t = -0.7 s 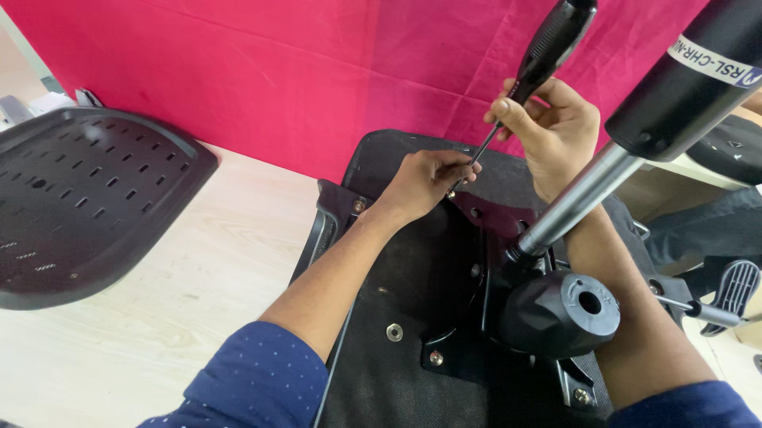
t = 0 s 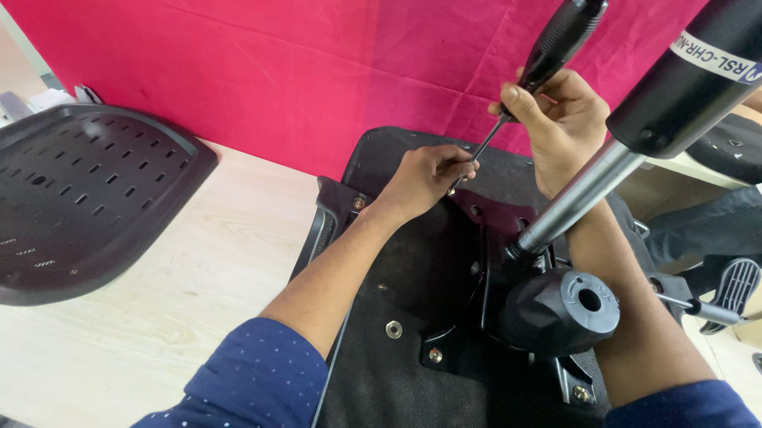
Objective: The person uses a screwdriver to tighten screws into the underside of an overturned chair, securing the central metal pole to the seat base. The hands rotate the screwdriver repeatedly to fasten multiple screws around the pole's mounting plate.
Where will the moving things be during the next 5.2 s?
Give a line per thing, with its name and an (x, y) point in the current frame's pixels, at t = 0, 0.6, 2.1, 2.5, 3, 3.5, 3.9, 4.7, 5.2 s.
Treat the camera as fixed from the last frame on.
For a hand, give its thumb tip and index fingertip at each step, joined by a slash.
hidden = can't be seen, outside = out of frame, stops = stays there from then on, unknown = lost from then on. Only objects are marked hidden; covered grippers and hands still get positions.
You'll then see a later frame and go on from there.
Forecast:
right hand: (508, 88)/(514, 78) (507, 91)/(514, 75) (510, 90)/(513, 77) (505, 94)/(509, 79) (524, 80)/(508, 66) (507, 91)/(515, 79) (513, 88)/(515, 77) (508, 92)/(521, 79) (506, 95)/(518, 85)

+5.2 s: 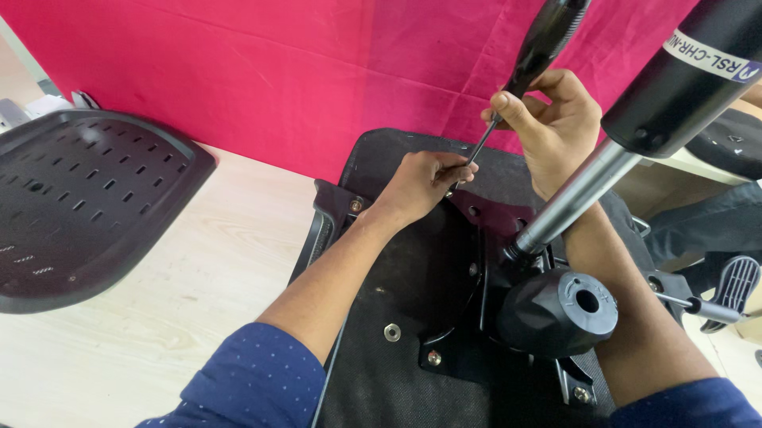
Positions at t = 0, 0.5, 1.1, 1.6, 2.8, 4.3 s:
right hand: (501, 96)/(514, 86) (501, 98)/(495, 87) (498, 94)/(502, 87) (497, 95)/(497, 85) (509, 89)/(501, 64) (506, 95)/(505, 80)

